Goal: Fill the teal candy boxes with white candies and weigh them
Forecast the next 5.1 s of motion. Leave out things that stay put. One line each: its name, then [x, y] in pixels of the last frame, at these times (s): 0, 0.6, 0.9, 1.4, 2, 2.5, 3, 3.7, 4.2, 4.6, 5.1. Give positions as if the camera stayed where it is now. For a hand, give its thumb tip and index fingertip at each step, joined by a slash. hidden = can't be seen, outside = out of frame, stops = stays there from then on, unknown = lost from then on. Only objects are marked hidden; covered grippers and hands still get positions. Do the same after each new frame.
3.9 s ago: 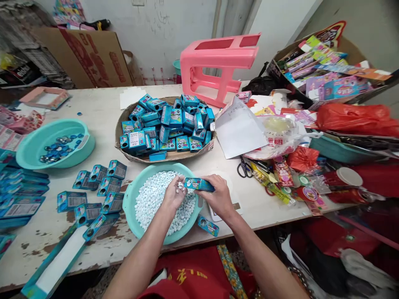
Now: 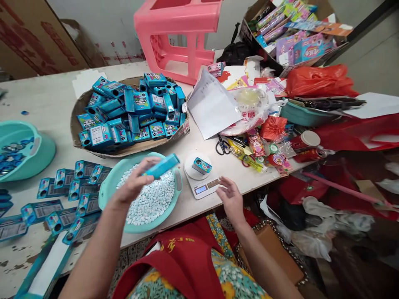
teal candy box: [201, 166] [201, 166] [201, 166] [190, 170] [147, 182] [77, 172] [69, 160] stops
teal candy box: [162, 166] [187, 208] [186, 209] [186, 209] [186, 209] [186, 209] [186, 209] [180, 188] [153, 190] [153, 190] [153, 185]
left hand: [155, 176]/[161, 163] [157, 186]/[157, 185] [140, 179]/[142, 181] [133, 163]/[139, 173] [109, 172]/[120, 169] [77, 177]/[66, 170] [73, 161]/[61, 159] [158, 173]/[156, 173] [123, 175]/[127, 180] [120, 170]/[125, 177] [117, 167]/[129, 174]
right hand: [217, 191]/[221, 179] [193, 212]/[191, 207] [201, 197]/[205, 186] [181, 174]/[184, 164] [144, 187]/[143, 178] [164, 188]/[167, 171] [189, 215]/[192, 196] [177, 191]/[183, 180] [148, 196]/[149, 186] [145, 195]/[147, 184] [146, 193]/[147, 182]

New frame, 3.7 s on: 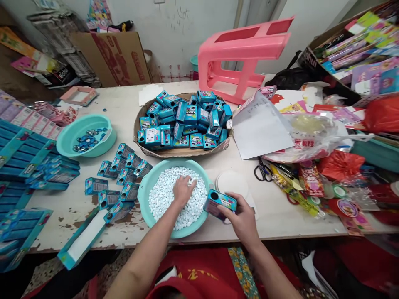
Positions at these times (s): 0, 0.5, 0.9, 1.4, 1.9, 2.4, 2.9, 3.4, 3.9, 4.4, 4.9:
teal candy box: [220, 203] [191, 197] [192, 197] [192, 192] [192, 192] [205, 192] [199, 190] [190, 194] [192, 196] [190, 191] [216, 187]
left hand: [194, 181]/[191, 180] [176, 174]/[176, 180] [174, 169]/[175, 176] [174, 166]/[179, 175] [179, 165]/[183, 179] [193, 173]/[190, 172] [183, 181]/[181, 186] [174, 170]/[174, 176] [178, 166]/[179, 174] [182, 166]/[183, 175] [166, 152]/[159, 148]
right hand: [221, 206]/[226, 196] [187, 201]/[190, 192] [186, 200]/[190, 189] [187, 198]/[191, 188] [188, 197]/[191, 187] [203, 196]/[208, 184] [197, 193]/[201, 184] [186, 197]/[189, 189] [188, 198]/[191, 189] [187, 196]/[190, 186] [218, 189]/[222, 180]

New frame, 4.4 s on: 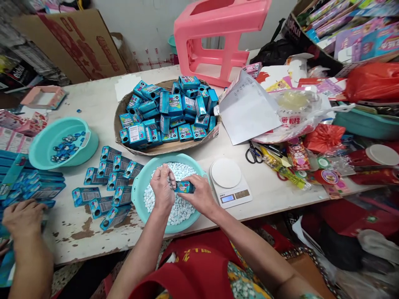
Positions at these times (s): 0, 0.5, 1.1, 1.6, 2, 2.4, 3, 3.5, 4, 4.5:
teal candy box: [183, 187] [209, 179] [231, 171] stops
teal candy box: hidden hidden [144, 135] [171, 169] [209, 215] [221, 202] [183, 195] [183, 195] [184, 190] [183, 186]
left hand: [169, 165]/[171, 174] [152, 151]/[144, 147] [145, 139]/[137, 132] [159, 164]/[169, 164] [191, 188]/[192, 188] [187, 178]/[182, 177] [159, 178]/[162, 181] [159, 171]/[164, 179] [162, 166]/[168, 175] [159, 165]/[169, 171]
right hand: [180, 194]/[181, 183] [209, 182]/[213, 172] [232, 175]/[242, 164] [209, 187]/[214, 173] [211, 227]/[211, 202] [221, 202]/[224, 192] [179, 198]/[180, 188] [177, 199]/[178, 189] [178, 195]/[180, 184] [177, 193]/[178, 181]

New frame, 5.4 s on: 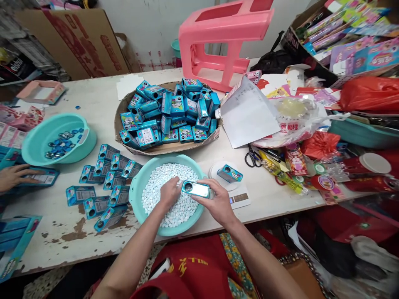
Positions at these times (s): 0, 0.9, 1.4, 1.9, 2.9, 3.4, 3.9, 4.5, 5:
teal candy box: [229, 174] [229, 174] [229, 174] [229, 174] [227, 172] [189, 183] [220, 177] [231, 175] [231, 175]
teal candy box: [196, 189] [183, 192] [184, 192] [223, 220] [219, 217] stops
teal candy box: [145, 137] [145, 137] [145, 137] [145, 137] [145, 137] [145, 137] [145, 137] [153, 128] [210, 176]
left hand: [183, 182]/[181, 185] [166, 168]/[168, 173] [170, 166]/[172, 174] [163, 166]/[165, 173] [165, 162]/[167, 173] [169, 157]/[174, 171] [168, 171]/[167, 180] [164, 137]/[154, 132] [186, 164]/[188, 167]
right hand: [193, 197]/[197, 184] [179, 196]/[180, 185] [178, 198]/[179, 186] [222, 232]/[225, 214] [221, 176]/[227, 168] [185, 189]/[189, 178] [218, 178]/[222, 170] [236, 178]/[253, 165] [211, 175]/[211, 162]

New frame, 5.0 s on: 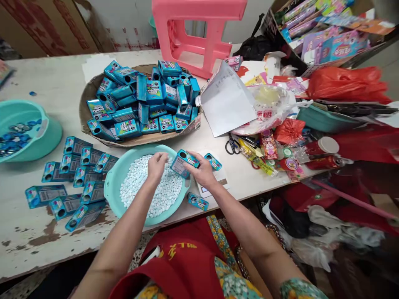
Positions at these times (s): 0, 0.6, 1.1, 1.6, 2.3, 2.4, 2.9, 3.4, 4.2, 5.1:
teal candy box: [185, 164] [180, 171] [154, 183] [158, 180] [159, 179] [157, 181] [171, 178] [169, 175] [157, 177] [159, 176]
left hand: [163, 154]/[167, 156] [159, 173]/[157, 178] [124, 164]/[130, 169] [129, 159]/[133, 167] [136, 158]/[139, 165] [136, 159]/[140, 166] [138, 162]/[138, 165] [161, 174]/[159, 175] [132, 157]/[133, 160] [136, 152]/[140, 162]
right hand: [186, 163]/[187, 150] [179, 171]/[184, 160] [150, 188]/[149, 179] [152, 186]/[153, 176] [155, 185]/[156, 174] [155, 185]/[156, 174] [164, 184]/[170, 171] [165, 180]/[170, 169] [151, 184]/[155, 173] [153, 181]/[156, 171]

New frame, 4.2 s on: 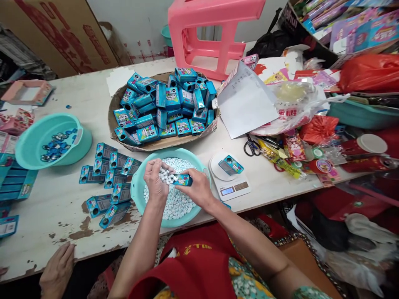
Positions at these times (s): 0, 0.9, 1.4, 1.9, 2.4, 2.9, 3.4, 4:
teal candy box: [231, 165] [231, 165] [231, 165] [231, 165] [231, 165] [231, 165] [231, 165] [208, 162]
teal candy box: [182, 180] [184, 179] [182, 180] [227, 191] [290, 193] [289, 188] [284, 190] [239, 161]
left hand: [161, 161]/[161, 164] [164, 157]/[167, 166] [169, 159]/[169, 168] [175, 165]/[173, 171] [231, 159]/[235, 160] [220, 162]/[219, 162] [229, 163]/[233, 153] [216, 166]/[211, 157]
right hand: [177, 187]/[180, 177] [178, 184]/[181, 174] [175, 186]/[180, 175] [220, 198]/[224, 183] [284, 195]/[288, 190] [283, 191]/[288, 186] [279, 192]/[285, 187] [237, 165]/[244, 157]

